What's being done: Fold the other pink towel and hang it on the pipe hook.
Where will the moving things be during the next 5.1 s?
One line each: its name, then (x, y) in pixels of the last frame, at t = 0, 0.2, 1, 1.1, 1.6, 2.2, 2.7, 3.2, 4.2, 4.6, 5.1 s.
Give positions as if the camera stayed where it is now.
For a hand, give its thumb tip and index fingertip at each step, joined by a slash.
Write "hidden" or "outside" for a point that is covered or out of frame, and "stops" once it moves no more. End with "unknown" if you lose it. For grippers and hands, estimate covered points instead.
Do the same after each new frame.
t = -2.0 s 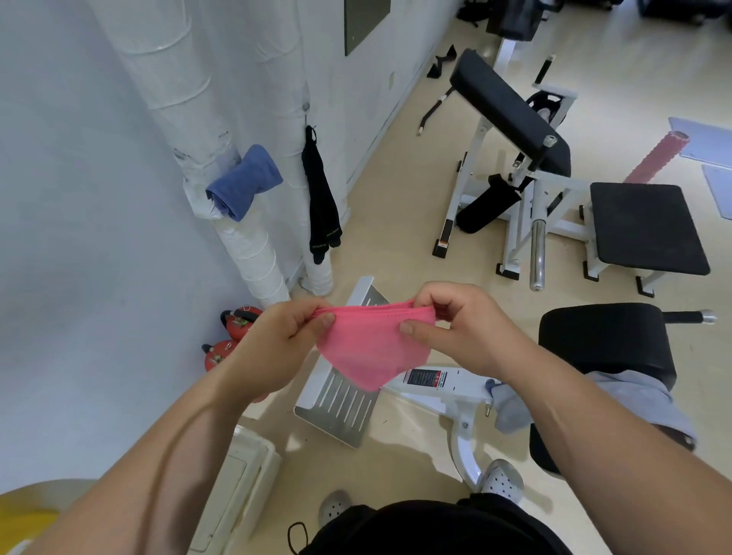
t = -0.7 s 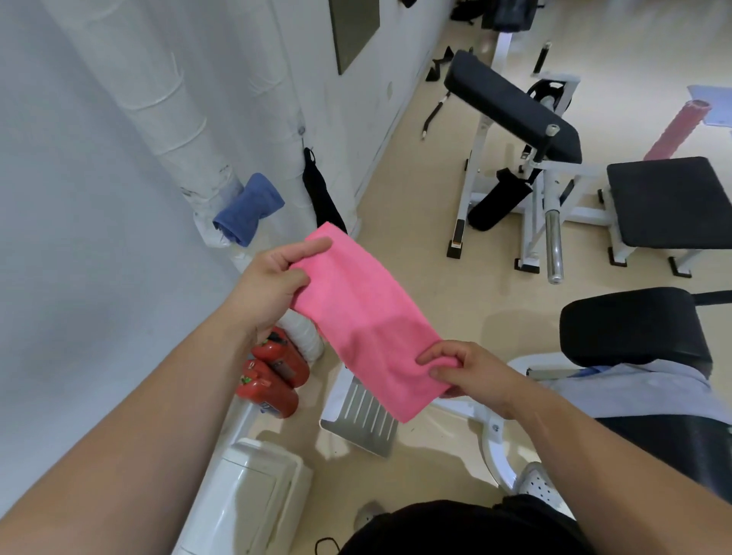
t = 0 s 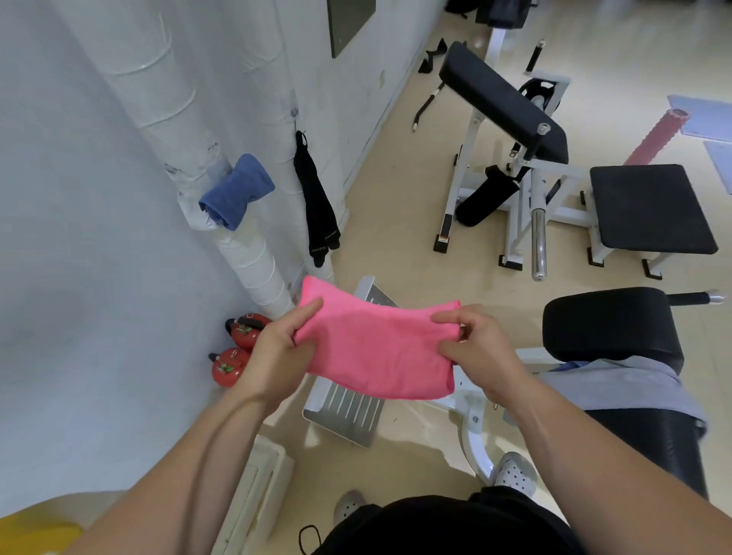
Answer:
pink towel: (380, 347) (381, 348) (392, 363) (388, 366) (361, 326) (203, 195) outside outside outside outside outside
left hand: (304, 346)/(317, 297) (344, 345)/(356, 308) (368, 351)/(402, 301) (365, 341)/(380, 293) (319, 320)/(324, 289) (210, 245)/(195, 187) outside outside outside outside outside
right hand: (442, 347)/(432, 321) (419, 343)/(403, 308) (400, 331)/(399, 266) (407, 324)/(405, 262) (409, 302)/(390, 300) (260, 226)/(233, 165) outside outside outside outside outside

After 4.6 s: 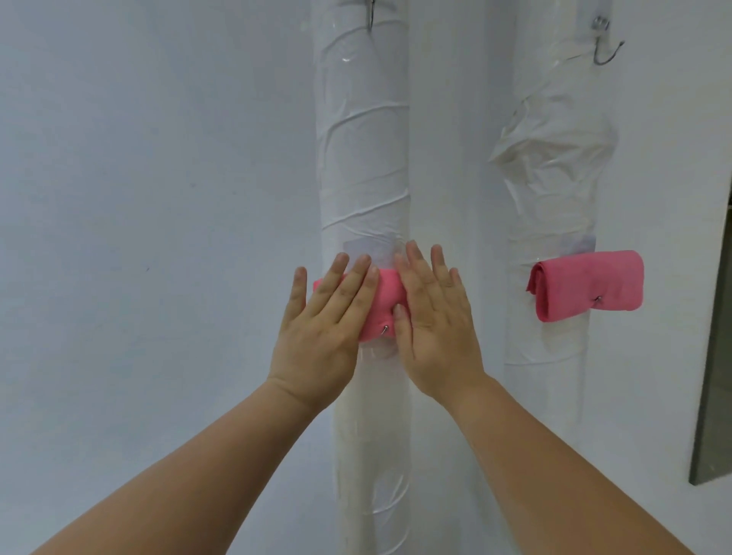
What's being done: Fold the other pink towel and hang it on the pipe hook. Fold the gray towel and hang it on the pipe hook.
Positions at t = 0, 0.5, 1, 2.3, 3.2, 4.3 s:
pink towel: (382, 302) (382, 301) (383, 304) (303, 375) hidden hidden
left hand: (348, 311)/(364, 268) (368, 320)/(361, 267) (369, 324)/(360, 270) unknown

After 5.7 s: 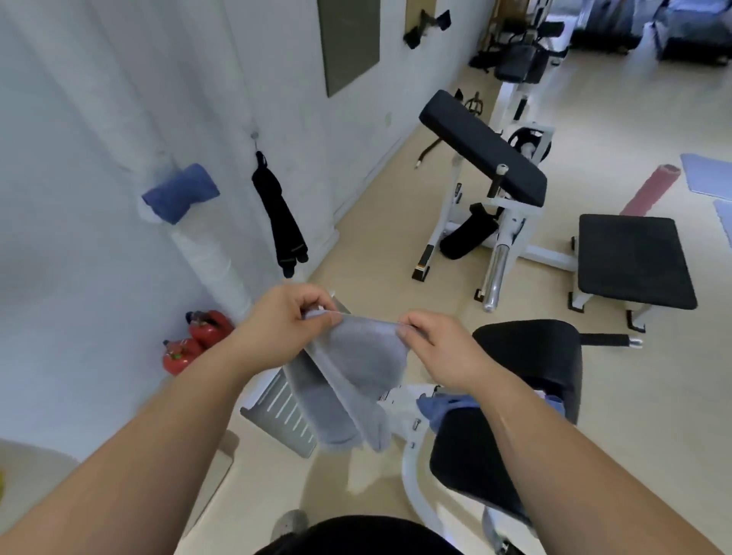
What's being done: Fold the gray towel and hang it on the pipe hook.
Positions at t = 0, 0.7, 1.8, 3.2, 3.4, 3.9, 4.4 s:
gray towel: (349, 372) (194, 355) (179, 340) (112, 387) (119, 376) (49, 350) (125, 347)
left hand: (339, 318)/(334, 324) (166, 336)/(162, 348) (173, 324)/(182, 333) (151, 325)/(159, 347) (117, 308)/(132, 333) (102, 276)/(99, 298) (83, 271)/(68, 287)
right hand: (401, 327)/(407, 344) (266, 300)/(265, 290) (240, 313)/(234, 309) (161, 327)/(164, 330) (155, 362)/(162, 354) (116, 331)/(116, 308) (233, 363)/(252, 358)

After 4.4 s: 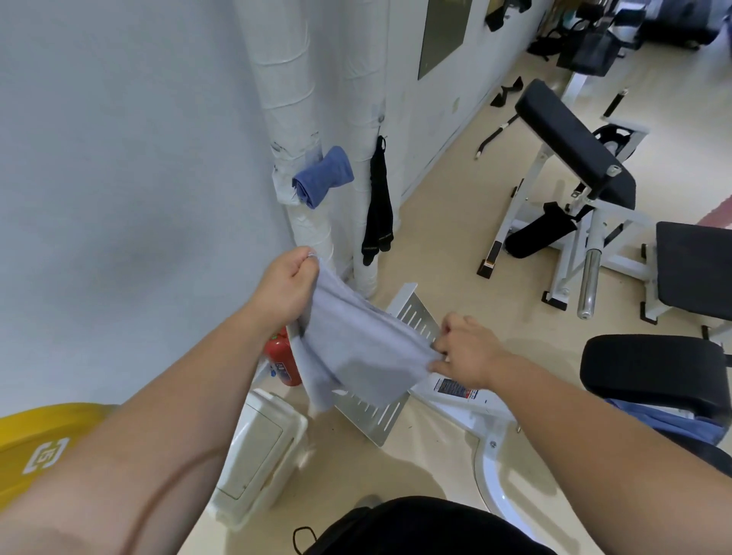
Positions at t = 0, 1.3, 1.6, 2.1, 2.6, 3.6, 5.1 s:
gray towel: (360, 343) (397, 343) (404, 358) (398, 339) (386, 338) (493, 187) (476, 157)
left hand: (310, 260)/(305, 277) (326, 299)/(324, 309) (355, 309)/(368, 318) (389, 317)/(414, 323) (375, 296)/(389, 309) (431, 153)/(447, 145) (432, 90)/(451, 63)
right hand: (425, 363)/(433, 357) (487, 305)/(499, 317) (458, 312)/(466, 323) (401, 319)/(400, 322) (408, 321)/(385, 299) (510, 134)/(522, 127) (510, 205)/(497, 163)

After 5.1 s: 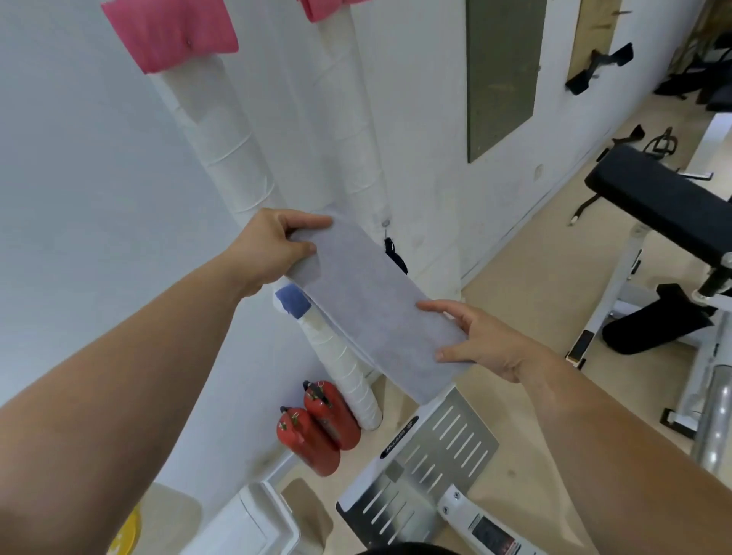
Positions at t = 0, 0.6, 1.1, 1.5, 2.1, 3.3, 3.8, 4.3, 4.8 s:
gray towel: (375, 307) (410, 345) (399, 348) (387, 315) (373, 316) (188, 164) (64, 4) outside outside
left hand: (312, 247)/(330, 221) (333, 335)/(339, 299) (381, 354)/(392, 315) (403, 337)/(395, 294) (337, 288)/(340, 251) (161, 183)/(165, 156) (29, 6)/outside outside outside
right hand: (432, 358)/(418, 306) (483, 335)/(470, 324) (409, 341)/(400, 303) (408, 324)/(409, 271) (402, 263)/(395, 218) (218, 179)/(197, 141) outside outside outside

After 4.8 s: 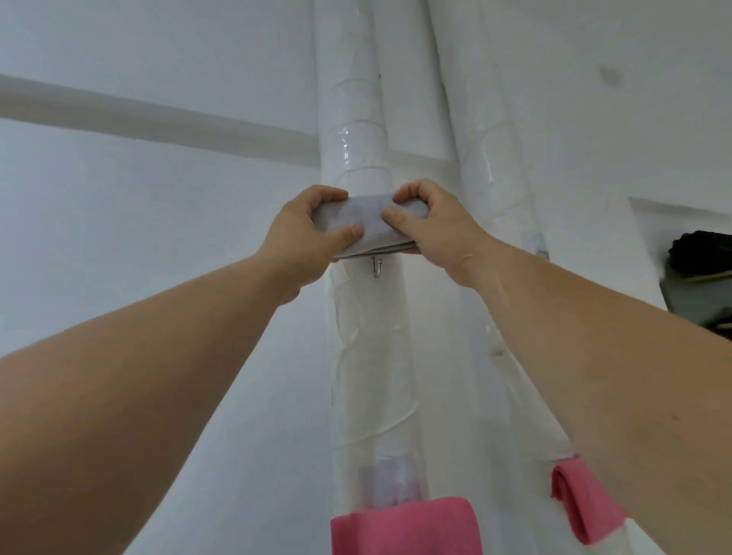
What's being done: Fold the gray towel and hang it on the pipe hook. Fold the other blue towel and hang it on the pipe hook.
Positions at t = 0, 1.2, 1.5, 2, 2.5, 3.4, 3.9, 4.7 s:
gray towel: (369, 224) (380, 243) (378, 246) (383, 246) (372, 244) hidden hidden hidden
left hand: (360, 223)/(347, 191) (369, 254)/(362, 209) (370, 258)/(361, 212) (374, 265)/(360, 214) (341, 273)/(319, 204) unknown
right hand: (380, 208)/(394, 201) (396, 241)/(393, 208) (392, 245)/(393, 206) (394, 259)/(404, 217) (404, 270)/(425, 209) unknown

